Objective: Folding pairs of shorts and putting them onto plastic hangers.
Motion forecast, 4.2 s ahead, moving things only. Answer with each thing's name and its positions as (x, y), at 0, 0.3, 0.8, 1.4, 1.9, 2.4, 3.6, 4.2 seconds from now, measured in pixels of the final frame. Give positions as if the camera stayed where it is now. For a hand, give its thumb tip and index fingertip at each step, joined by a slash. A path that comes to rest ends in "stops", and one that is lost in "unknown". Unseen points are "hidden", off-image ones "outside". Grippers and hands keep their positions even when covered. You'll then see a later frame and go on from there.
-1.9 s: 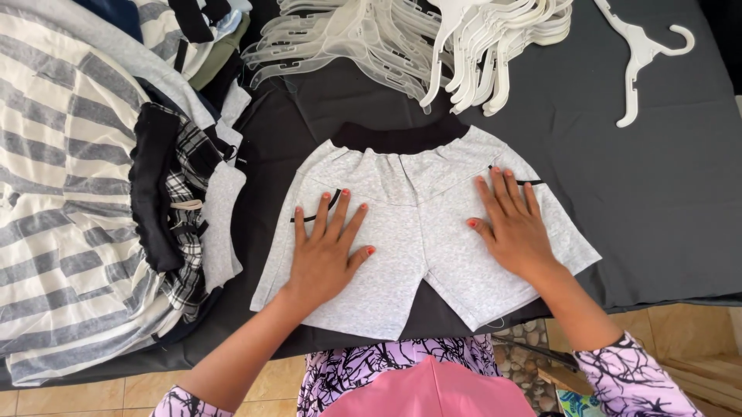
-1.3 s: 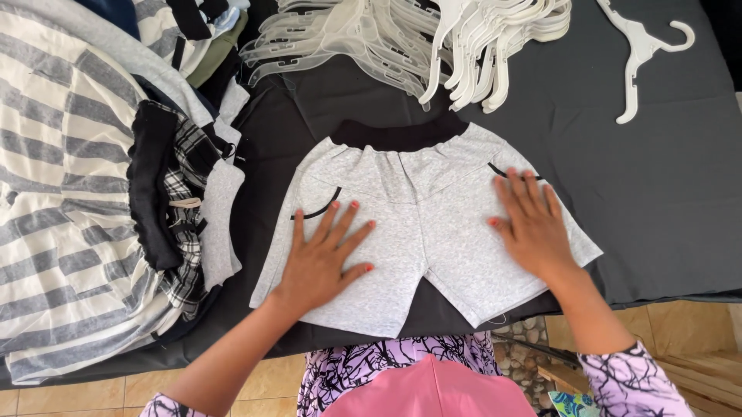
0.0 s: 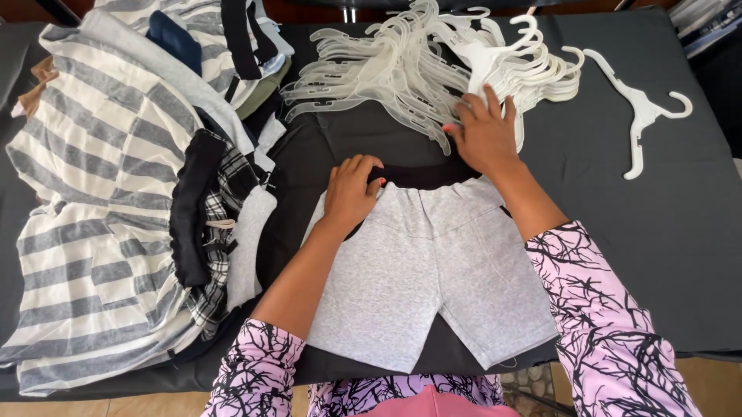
white plastic hanger: hidden hidden hidden hidden outside (632, 90) stops
stack of white plastic hangers: (519, 72) (519, 70) (517, 68) (507, 80) (518, 79) (518, 79) (539, 65) (555, 68)
right hand: (447, 128)/(458, 107) (478, 120)/(484, 102) (482, 103)/(487, 86) (506, 55)/(496, 48) (620, 17)/(622, 5) (640, 120)/(664, 111) (515, 120)/(520, 65) (525, 118)/(539, 77)

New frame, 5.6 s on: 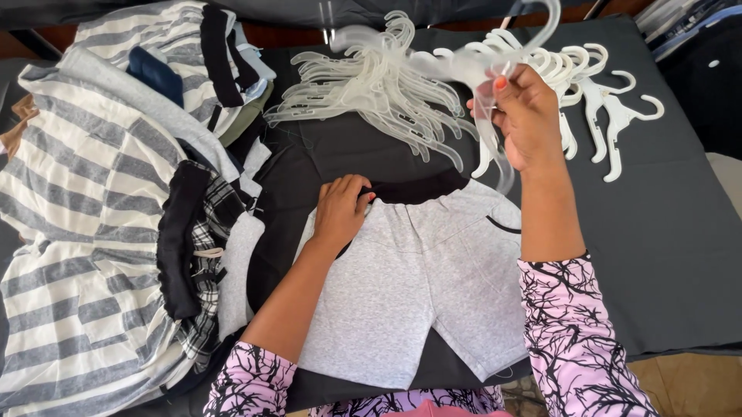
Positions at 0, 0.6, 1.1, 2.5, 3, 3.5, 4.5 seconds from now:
light grey shorts with black waistband: (423, 269) (420, 275) (418, 279) (421, 291) (425, 272) stops
clear plastic hanger: (475, 64) (533, 76) (518, 101) (463, 181) (488, 146) (480, 162) (417, 160)
left hand: (367, 194)/(369, 190) (377, 208)/(386, 214) (382, 214)/(388, 221) (373, 230)/(372, 233) (351, 196)/(350, 198) (339, 195)/(337, 199) (363, 204)/(362, 191)
right hand: (494, 77)/(492, 77) (533, 85)/(541, 77) (516, 107)/(510, 97) (483, 174)/(484, 159) (508, 136)/(518, 134) (502, 155)/(501, 159) (455, 150)/(453, 130)

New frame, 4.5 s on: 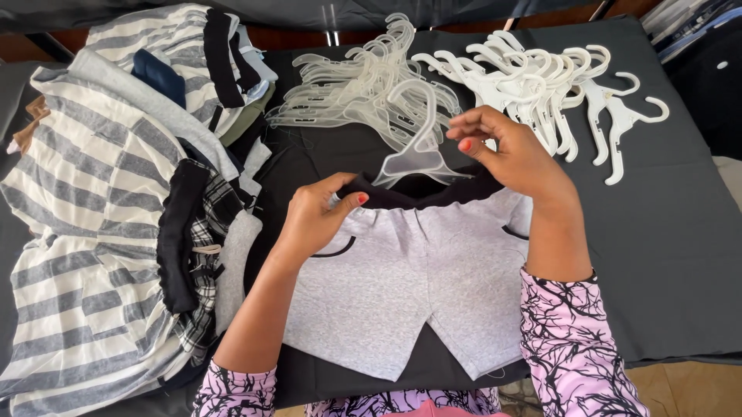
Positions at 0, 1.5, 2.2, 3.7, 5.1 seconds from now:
light grey shorts with black waistband: (422, 266) (425, 249) (420, 246) (477, 153) (526, 95)
clear plastic hanger: (417, 156) (439, 136) (438, 130) (615, 23) hidden
left hand: (363, 200)/(362, 188) (355, 188)/(341, 179) (328, 177)/(333, 182) (291, 161)/(295, 165) (470, 224)/(469, 210)
right hand: (454, 146)/(453, 126) (474, 181)/(474, 169) (488, 163)/(498, 166) (637, 98)/(654, 139) unknown

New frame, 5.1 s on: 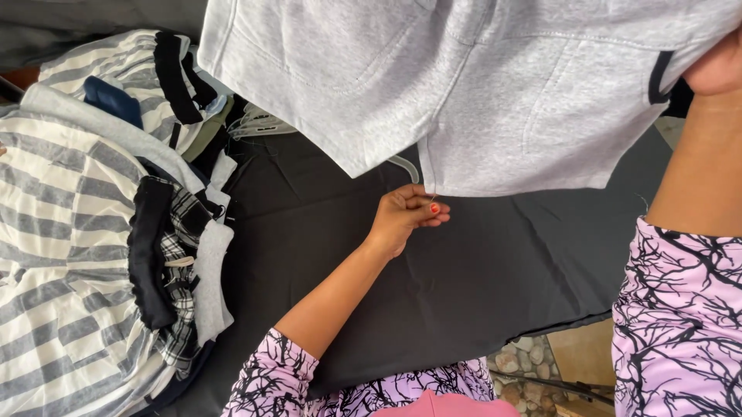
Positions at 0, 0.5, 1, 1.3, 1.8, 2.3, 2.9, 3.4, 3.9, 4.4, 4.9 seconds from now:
light grey shorts with black waistband: (464, 75) (492, 76) hidden hidden outside outside outside outside outside stops
left hand: (437, 207)/(436, 194) (359, 164)/(357, 147) (290, 97)/(271, 86) (311, 78)/(306, 75) (472, 64)/(472, 36) (499, 146)/(503, 134) (507, 185)/(514, 180) (504, 191)/(511, 190) (506, 189)/(515, 187) (509, 205)/(517, 201) (510, 209)/(517, 206)

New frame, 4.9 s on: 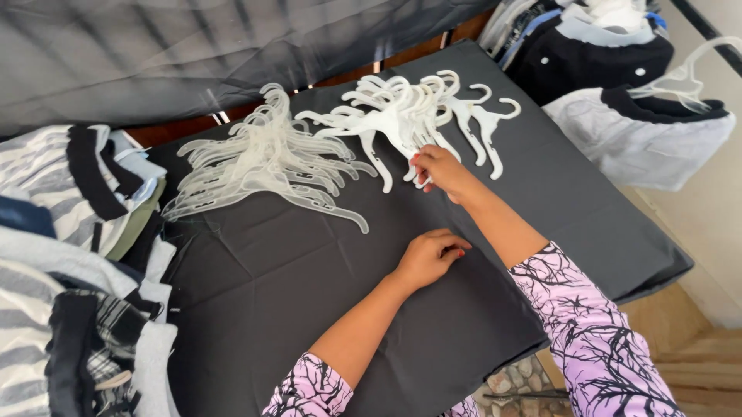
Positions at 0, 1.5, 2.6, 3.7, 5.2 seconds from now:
white plastic hanger: (387, 122) outside (682, 30) (527, 79) (449, 135)
left hand: (462, 253)/(469, 248) (455, 251)/(466, 251) (455, 251)/(465, 252) (454, 249)/(461, 248) (242, 296)/(247, 278)
right hand: (414, 159)/(414, 162) (728, 118)/(707, 112) (668, 81)/(661, 76) (529, 128)/(522, 127) (313, 268)/(315, 269)

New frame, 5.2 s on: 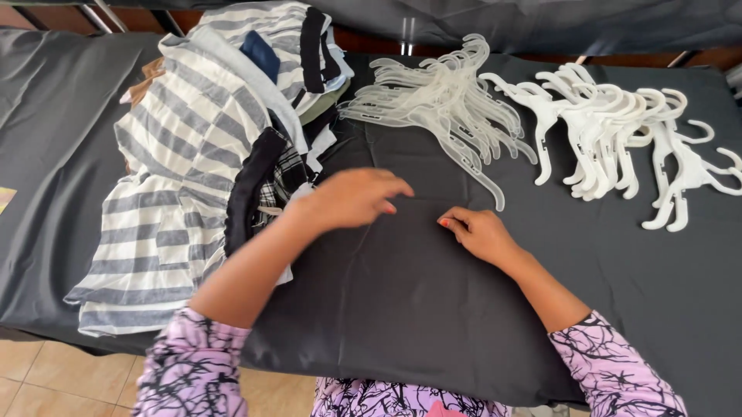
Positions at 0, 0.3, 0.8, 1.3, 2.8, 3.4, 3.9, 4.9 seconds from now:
grey and white striped shorts: (180, 185) (163, 175) (194, 197) (385, 180) (454, 260) stops
left hand: (390, 209)/(401, 198) (266, 146)/(282, 141) (255, 127)/(253, 121) (447, 21)/(438, 28) (438, 260)/(448, 219) (456, 317)/(454, 271) (397, 302)/(393, 258) (399, 305)/(387, 258)
right hand: (444, 221)/(443, 223) (445, 217)/(440, 221) (442, 221)/(437, 221) (454, 193)/(470, 165) (466, 250)/(465, 213) (455, 302)/(461, 261) (511, 291)/(531, 251) (514, 293)/(531, 257)

